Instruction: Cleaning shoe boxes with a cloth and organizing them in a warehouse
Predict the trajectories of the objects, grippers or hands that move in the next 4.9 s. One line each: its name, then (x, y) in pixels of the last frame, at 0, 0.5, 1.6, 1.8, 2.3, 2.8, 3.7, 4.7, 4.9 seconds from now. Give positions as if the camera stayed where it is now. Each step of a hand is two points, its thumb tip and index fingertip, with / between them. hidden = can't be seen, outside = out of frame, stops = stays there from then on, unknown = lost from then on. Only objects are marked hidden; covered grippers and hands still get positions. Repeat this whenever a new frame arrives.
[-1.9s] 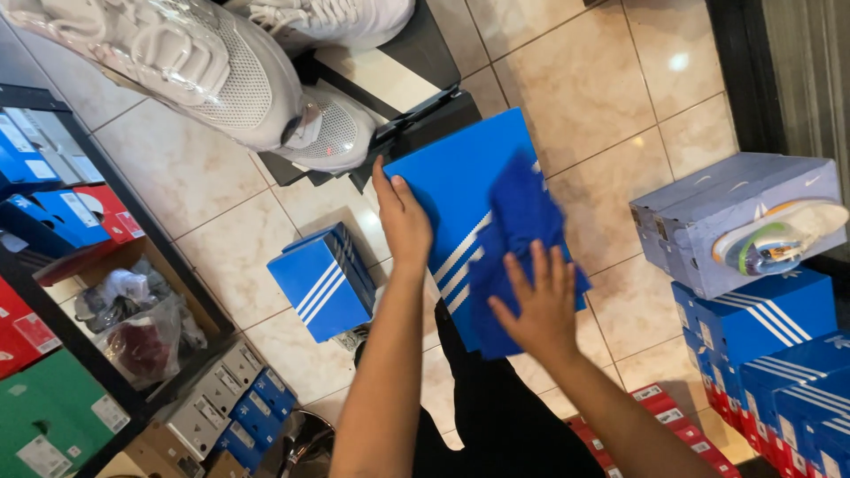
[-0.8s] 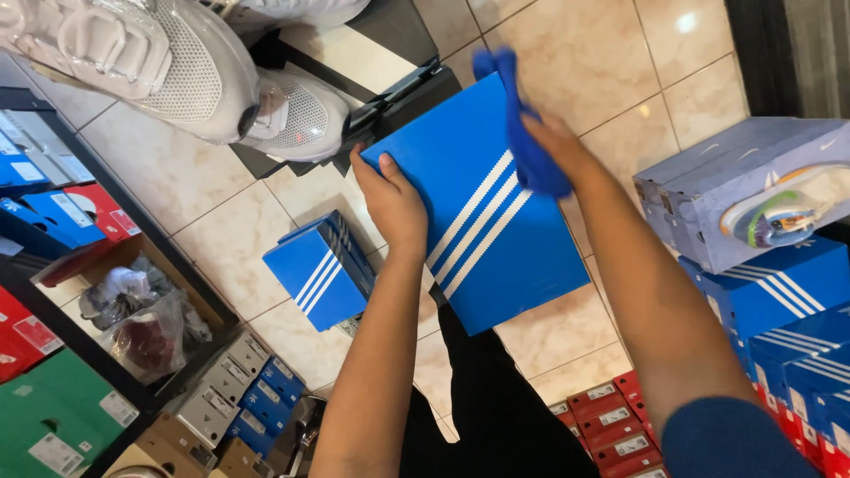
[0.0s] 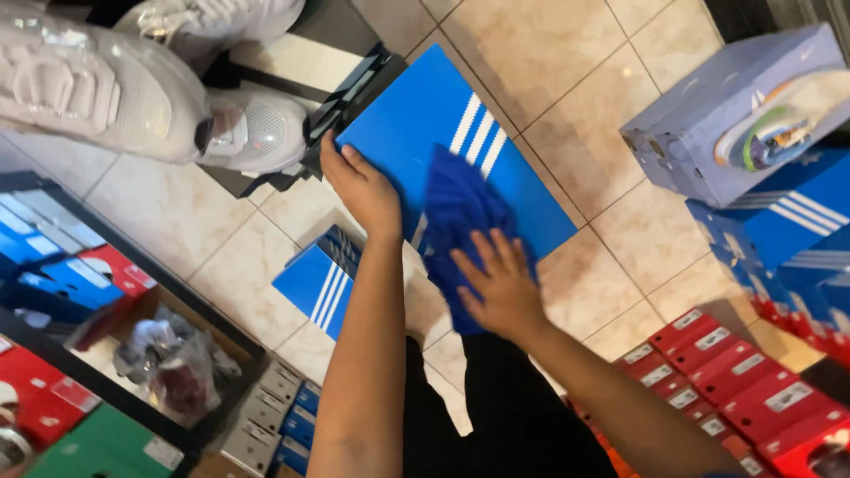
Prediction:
dark blue cloth: (465, 219) (517, 257) (458, 314) (426, 311) (356, 188) (396, 220) (391, 86) (465, 135) (471, 183)
left hand: (346, 149)/(327, 132) (346, 145)/(326, 130) (494, 409)/(447, 298) (440, 325)/(426, 309) (337, 167)/(338, 169) (409, 223)/(396, 211) (449, 62)/(400, 60) (506, 216)/(498, 169) (388, 201)/(359, 181)
right hand: (460, 288)/(452, 251) (507, 247)/(541, 247) (488, 330)/(451, 298) (457, 333)/(447, 281) (471, 206)/(510, 114) (470, 201)/(509, 111) (472, 204)/(513, 111) (500, 224)/(500, 127) (479, 260)/(454, 211)

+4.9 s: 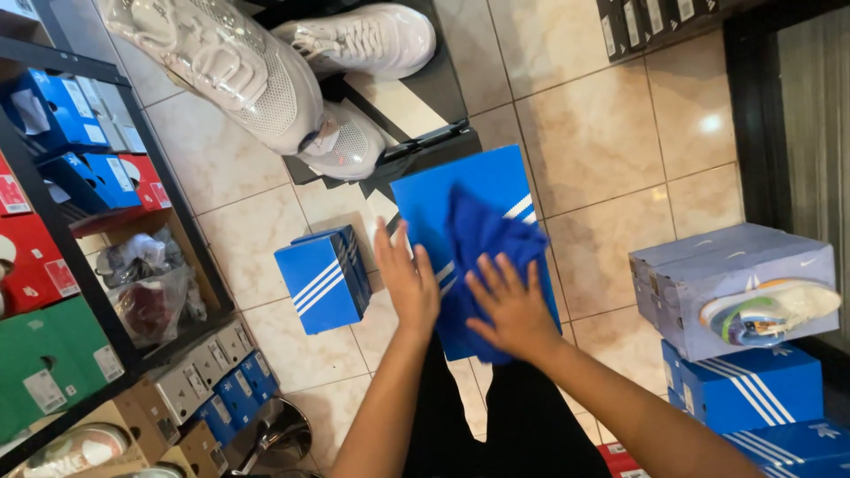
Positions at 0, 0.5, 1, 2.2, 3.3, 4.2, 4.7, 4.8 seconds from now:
dark blue cloth: (489, 259) (456, 176) (450, 197) (569, 248) (360, 222) (401, 248) (399, 269) (393, 243)
blue Adidas shoe box: (474, 250) (476, 237) (482, 241) (483, 243) (389, 265) (394, 267) stops
left hand: (418, 248)/(403, 222) (419, 246)/(409, 226) (419, 250)/(418, 231) (414, 248)/(409, 227) (292, 273)/(287, 242) (287, 282)/(272, 252) stops
right hand: (467, 323)/(466, 275) (439, 218)/(443, 174) (445, 249)/(435, 214) (575, 225)/(571, 219) (356, 233)/(360, 195) (392, 288)/(394, 235) (398, 309)/(393, 263) (384, 254)/(387, 212)

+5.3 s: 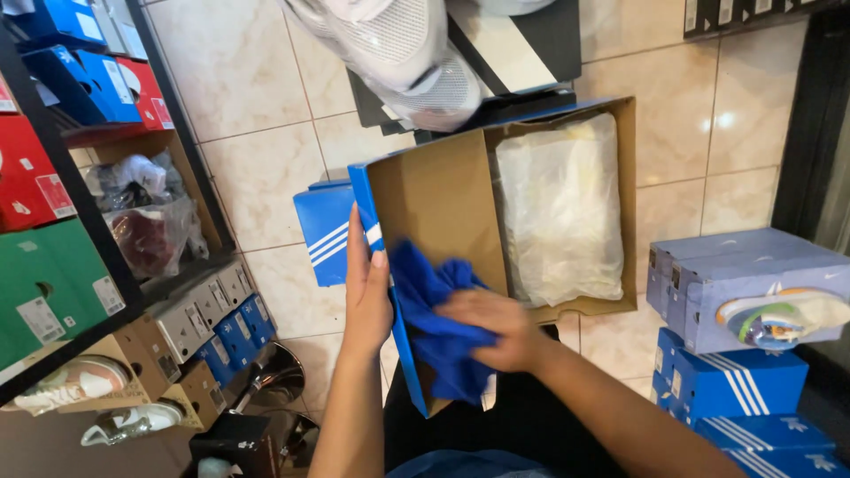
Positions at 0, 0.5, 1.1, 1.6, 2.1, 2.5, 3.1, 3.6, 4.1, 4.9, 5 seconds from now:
dark blue cloth: (441, 319) (735, 354) (598, 314) outside outside outside outside (629, 413) (698, 421) (722, 433) (719, 432)
blue Adidas shoe box: (498, 246) (542, 206) (535, 193) (669, 381) outside outside (742, 452) (725, 386) (749, 400) (756, 410) (751, 407)
left hand: (374, 256)/(355, 209) (527, 222)/(469, 191) (543, 214)/(478, 197) (666, 437)/(675, 327) outside outside (793, 477)/(776, 438) (756, 398)/(739, 366) (805, 418)/(771, 379) (812, 419)/(778, 381) (796, 405)/(764, 373)
right hand: (470, 351)/(455, 315) (718, 321)/(672, 306) (601, 300)/(598, 266) outside outside outside outside (652, 414)/(629, 400) (715, 424)/(709, 414) (740, 436)/(730, 425) (736, 435)/(726, 423)

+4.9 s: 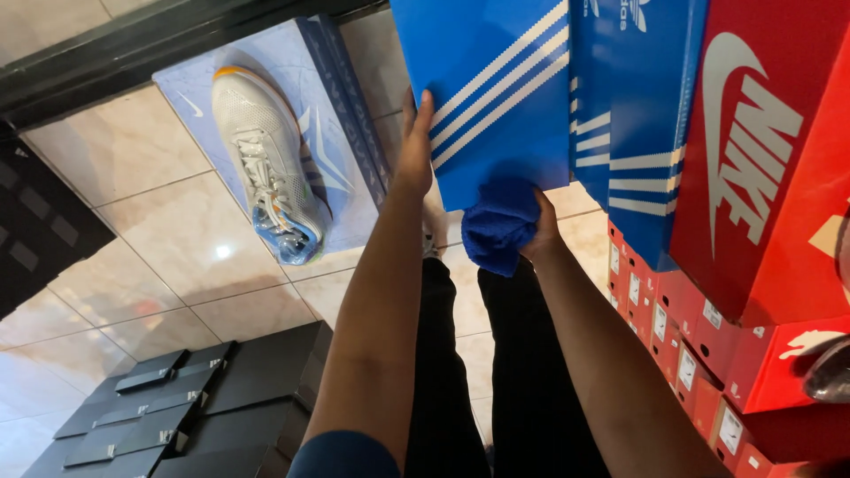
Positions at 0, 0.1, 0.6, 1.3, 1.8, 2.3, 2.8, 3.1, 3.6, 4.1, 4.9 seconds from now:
dark blue cloth: (499, 226) (498, 228) (513, 381) outside outside outside (325, 475) outside outside outside outside
blue Adidas shoe box: (489, 93) (490, 94) (453, 104) stops
blue Adidas shoe box: (353, 458) (353, 458) (353, 458) (353, 458) (353, 458) (353, 458) (355, 462) outside outside outside outside
left hand: (433, 84)/(410, 79) (415, 107)/(405, 100) (381, 370)/(394, 324) outside outside outside outside/(392, 463) outside outside outside outside
right hand: (519, 173)/(504, 176) (517, 179)/(501, 182) (530, 339)/(511, 315) outside outside outside outside/(321, 469) outside outside outside outside

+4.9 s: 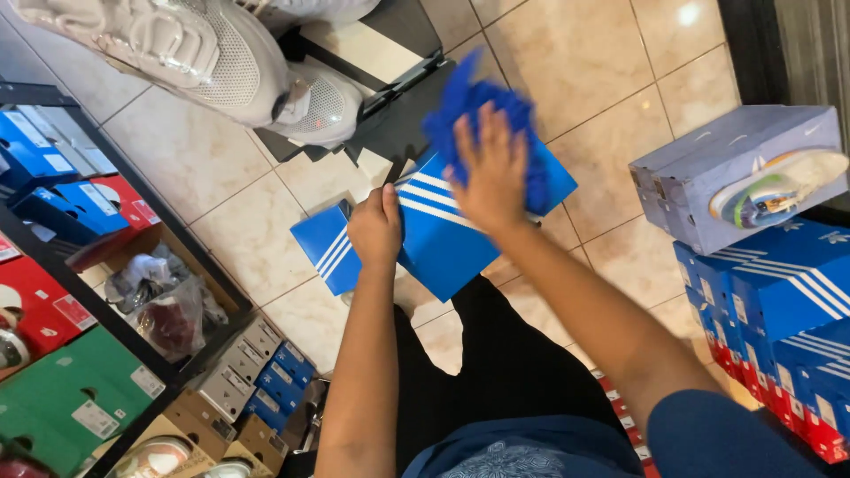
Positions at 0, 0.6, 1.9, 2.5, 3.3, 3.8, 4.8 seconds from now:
dark blue cloth: (486, 133) (418, 146) (454, 231) (460, 208) (471, 128) (521, 146) (533, 246)
blue Adidas shoe box: (475, 212) (484, 197) (481, 199) (485, 199) (477, 204) (471, 209) (482, 213)
left hand: (387, 188)/(387, 197) (395, 191)/(383, 189) (402, 193)/(396, 194) stops
right hand: (447, 175)/(457, 124) (397, 173)/(413, 159) (460, 262)/(437, 241) (448, 264)/(435, 236) (444, 192)/(444, 149) (495, 154)/(514, 102) (548, 208)/(564, 219)

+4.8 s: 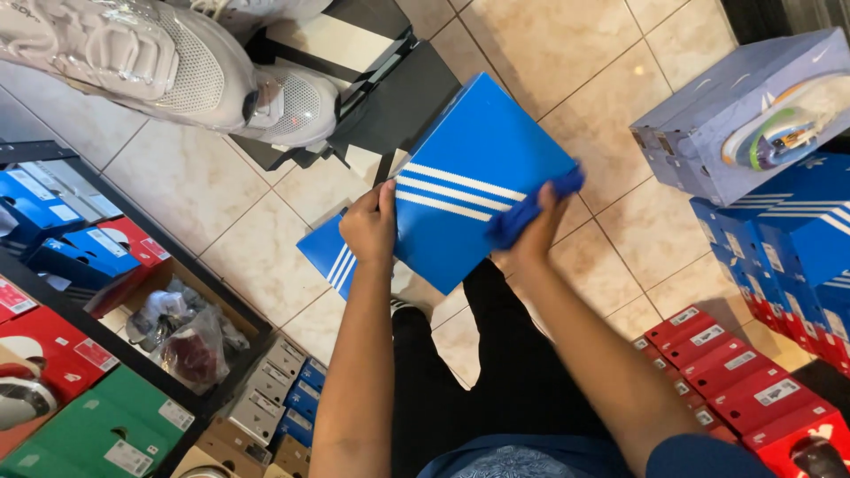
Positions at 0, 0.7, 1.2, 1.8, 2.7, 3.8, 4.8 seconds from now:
dark blue cloth: (534, 208) (468, 347) (392, 289) (415, 264) (329, 87) (415, 85) (418, 91)
blue Adidas shoe box: (475, 183) (468, 175) (468, 175) (457, 173) (426, 136) (454, 146) (448, 140)
left hand: (392, 178)/(387, 181) (374, 218)/(355, 188) (392, 307)/(384, 290) (414, 260)/(407, 248) (410, 116)/(362, 78) (464, 119)/(464, 84) (465, 118)/(460, 84)
right hand: (543, 163)/(563, 176) (474, 326)/(471, 304) (486, 238)/(492, 221) (485, 175)/(535, 94) (484, 45)/(490, 16) (536, 77)/(542, 46) (531, 74)/(538, 45)

